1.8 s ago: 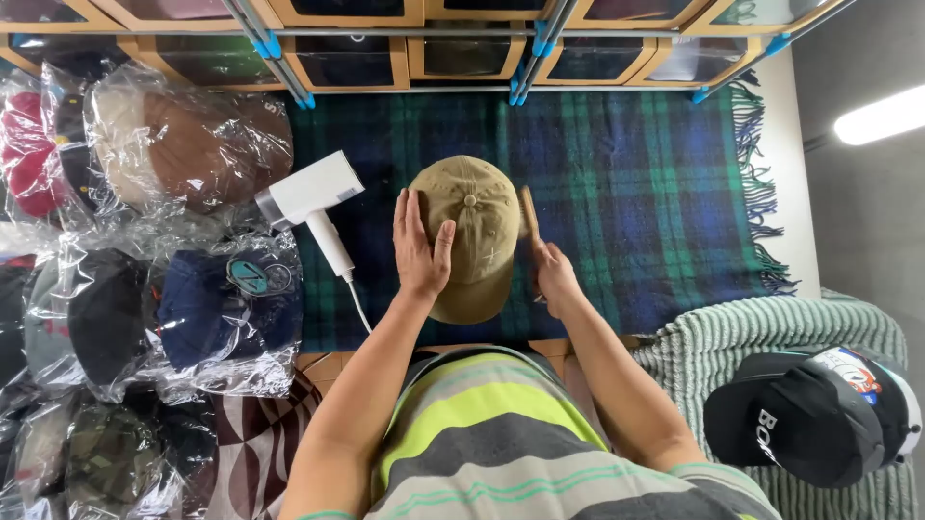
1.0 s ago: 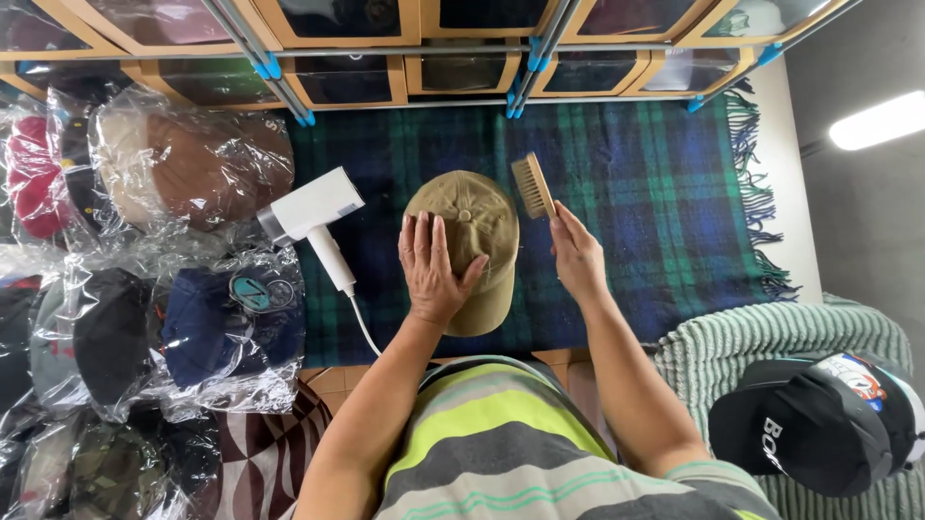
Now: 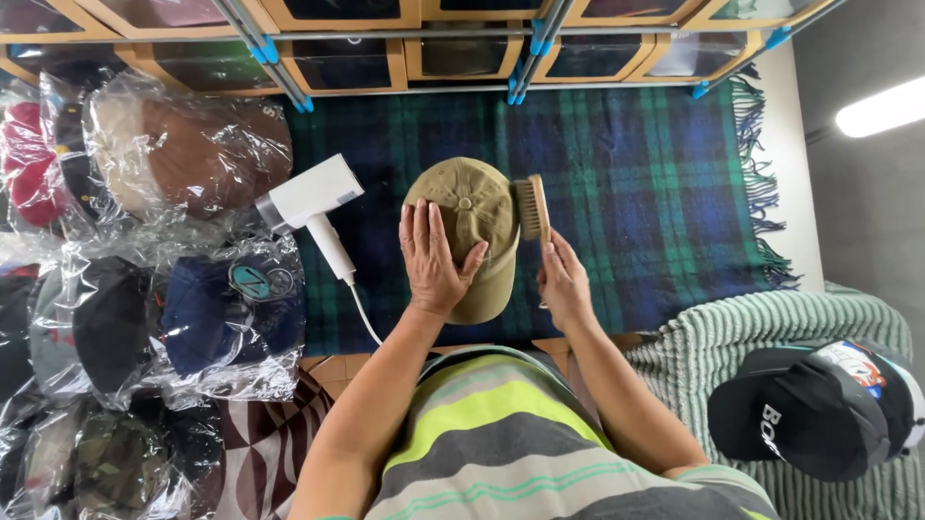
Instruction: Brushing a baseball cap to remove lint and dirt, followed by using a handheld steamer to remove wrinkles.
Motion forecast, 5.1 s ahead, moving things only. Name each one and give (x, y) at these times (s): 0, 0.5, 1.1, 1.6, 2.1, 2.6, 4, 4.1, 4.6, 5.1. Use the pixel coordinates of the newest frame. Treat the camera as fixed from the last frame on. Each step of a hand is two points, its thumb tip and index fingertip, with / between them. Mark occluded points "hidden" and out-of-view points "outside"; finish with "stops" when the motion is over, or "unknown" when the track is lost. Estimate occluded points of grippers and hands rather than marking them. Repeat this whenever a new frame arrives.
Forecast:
wooden bristle brush: (539, 222) (520, 187) (439, 142) (468, 140) (435, 134) (421, 150) (401, 179) (387, 192) (388, 213) (391, 259)
left hand: (488, 245)/(433, 203) (488, 244)/(433, 203) (429, 185)/(426, 155) (455, 160)/(456, 140) (424, 138)/(419, 142) (409, 165)/(405, 146) (394, 191)/(380, 201) (379, 205)/(363, 209) (388, 229)/(378, 214) (395, 275)/(380, 255)
right hand: (548, 245)/(546, 232) (532, 190)/(530, 213) (444, 247)/(442, 224) (442, 251)/(439, 236) (441, 251)/(437, 235) (442, 254)/(436, 236) (462, 228)/(466, 202) (459, 225)/(465, 200) (465, 206)/(467, 178) (462, 206)/(466, 176)

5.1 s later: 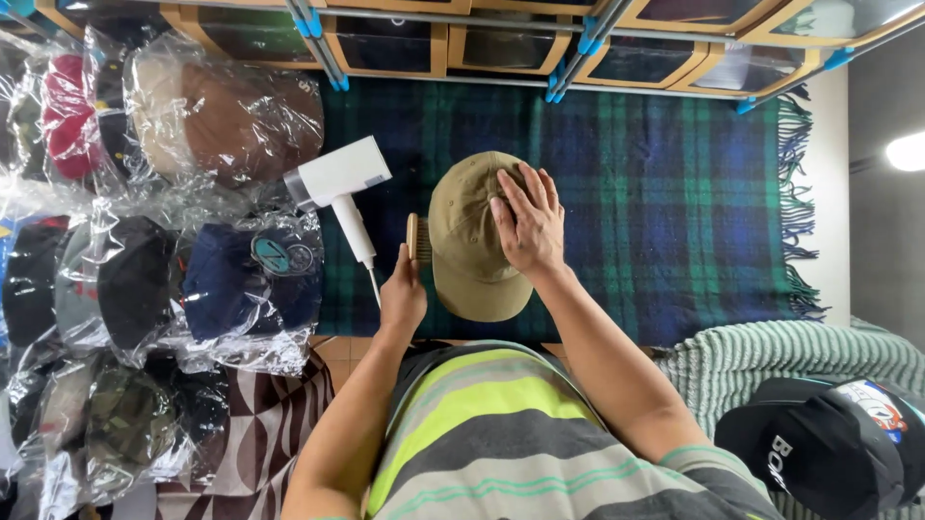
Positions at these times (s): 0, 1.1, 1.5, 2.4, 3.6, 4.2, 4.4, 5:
wooden bristle brush: (415, 248) (403, 257) (452, 255) (469, 308) (590, 268) (574, 208) (569, 225) (590, 205)
left hand: (417, 265)/(403, 243) (403, 265)/(395, 258) (422, 277)/(408, 269) (435, 284)/(439, 277) (433, 283)/(438, 276) (428, 281)/(436, 277) (425, 261)/(413, 243) (446, 163)/(463, 164)
right hand: (494, 204)/(501, 173) (484, 235)/(486, 215) (477, 297)/(476, 280) (490, 319)/(498, 313) (606, 281)/(611, 271) (584, 223)/(569, 247) (577, 245)/(552, 260) (599, 226)/(577, 246)

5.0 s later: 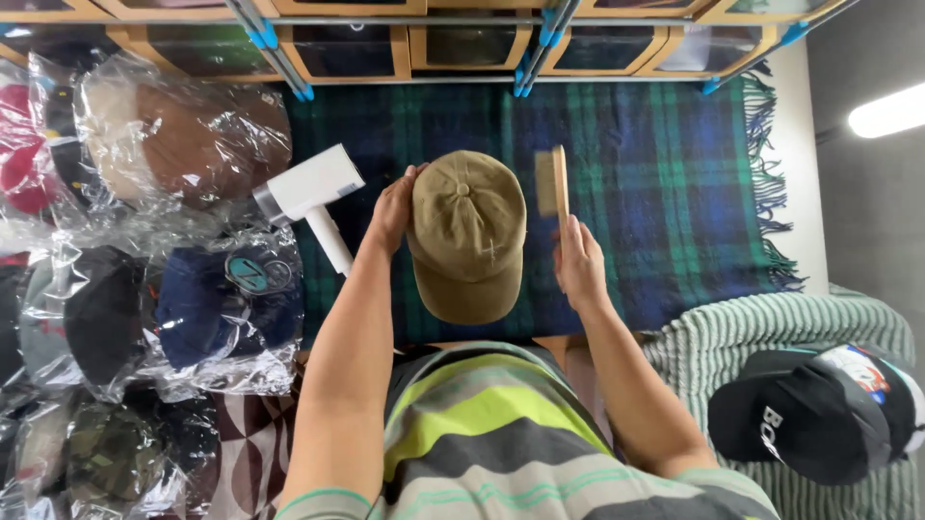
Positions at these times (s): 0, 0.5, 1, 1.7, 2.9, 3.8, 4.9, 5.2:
khaki baseball cap: (467, 235) (465, 236) (464, 238) (458, 138) (475, 266) (468, 253) (464, 259) (468, 267)
wooden bristle brush: (556, 196) (579, 212) (565, 198) (565, 198) (565, 198) (570, 213) (471, 208) (478, 194)
left hand: (413, 166)/(431, 165) (400, 186)/(412, 183) (402, 210)/(405, 206) (394, 92)/(398, 94) (432, 267)/(452, 263) (425, 276)/(415, 262) (428, 292)/(422, 277) (431, 293)/(426, 280)
right hand: (573, 216)/(554, 239) (576, 247)/(582, 225) (530, 196)/(515, 198) (522, 87)/(504, 98) (518, 206)/(516, 224) (564, 242)/(576, 241) (497, 243)/(492, 220) (502, 228)/(497, 207)

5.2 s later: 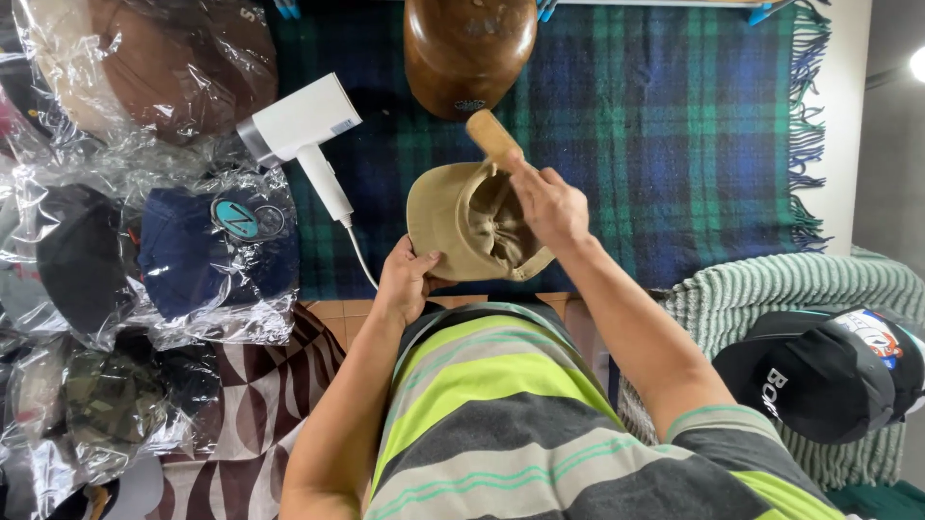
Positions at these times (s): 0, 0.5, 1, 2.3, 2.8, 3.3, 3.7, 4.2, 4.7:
khaki baseball cap: (474, 222) (482, 212) (475, 214) (466, 186) (469, 185) (468, 177) (466, 188) (453, 199) (457, 185)
wooden bristle brush: (499, 144) (440, 232) (503, 137) (489, 207) (457, 255) (452, 166) (453, 230) (496, 187) (468, 189)
left hand: (436, 251)/(430, 236) (432, 253)/(430, 239) (440, 244)/(433, 229) (412, 207)/(414, 193) (399, 187)/(409, 176) (408, 181)/(419, 167) (411, 193)/(406, 181) (398, 237)/(390, 225) (415, 219)/(404, 205)
right hand: (516, 182)/(511, 158) (465, 251)/(466, 238) (518, 181)/(513, 157) (507, 230)/(505, 197) (487, 261)/(469, 241) (481, 200)/(481, 187) (474, 254)/(476, 236) (510, 225)/(509, 204) (477, 239)/(470, 223)

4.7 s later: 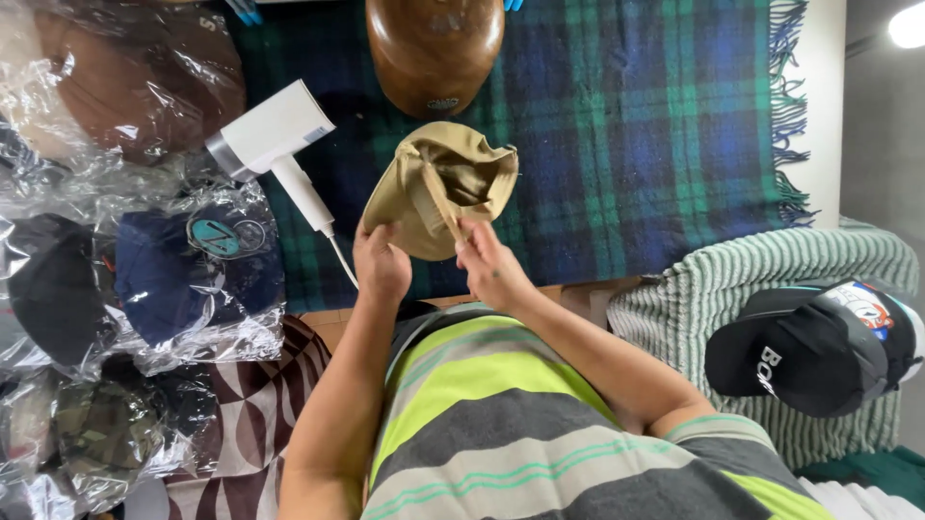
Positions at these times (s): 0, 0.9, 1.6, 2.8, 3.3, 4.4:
khaki baseball cap: (439, 188) (429, 199) (425, 201) (423, 161) (416, 171) (433, 164)
wooden bristle brush: (441, 202) (484, 202) (427, 122) (467, 204) (484, 226) (483, 210)
left hand: (399, 225)/(387, 212) (383, 220)/(371, 209) (398, 182)/(402, 159) (371, 190)/(400, 167) (377, 198)/(404, 174) (393, 185)/(408, 172)
right hand: (463, 241)/(456, 225) (498, 235)/(501, 217) (459, 169)/(466, 147) (476, 239)/(490, 208) (493, 250)/(501, 234) (491, 234)/(495, 217)

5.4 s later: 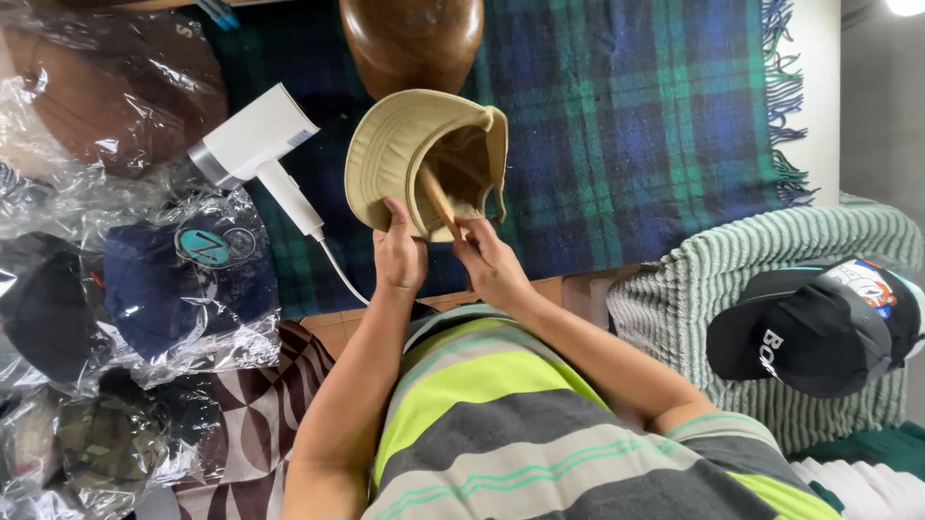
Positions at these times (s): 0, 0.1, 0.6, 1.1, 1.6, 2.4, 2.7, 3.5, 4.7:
khaki baseball cap: (426, 165) (415, 165) (411, 161) (415, 169) (406, 175) (431, 184) (428, 179) (420, 175) (403, 194)
wooden bristle brush: (441, 205) (469, 215) (454, 201) (443, 193) (459, 245) (451, 218) (446, 212) (459, 211) (445, 228)
left hand: (388, 195)/(402, 176) (381, 192)/(397, 172) (404, 214)/(362, 185) (371, 193)/(391, 180) (374, 143)/(387, 167) (404, 137)/(410, 146) (399, 149)/(402, 154) (393, 149)/(398, 157) (365, 164)/(374, 173)
right hand: (463, 239)/(457, 222) (479, 241)/(480, 224) (481, 245)/(483, 220) (463, 234)/(464, 210) (497, 260)/(485, 249) (485, 241)/(491, 248) (489, 237)/(483, 235) (495, 235)/(490, 226) (489, 242)/(490, 243)

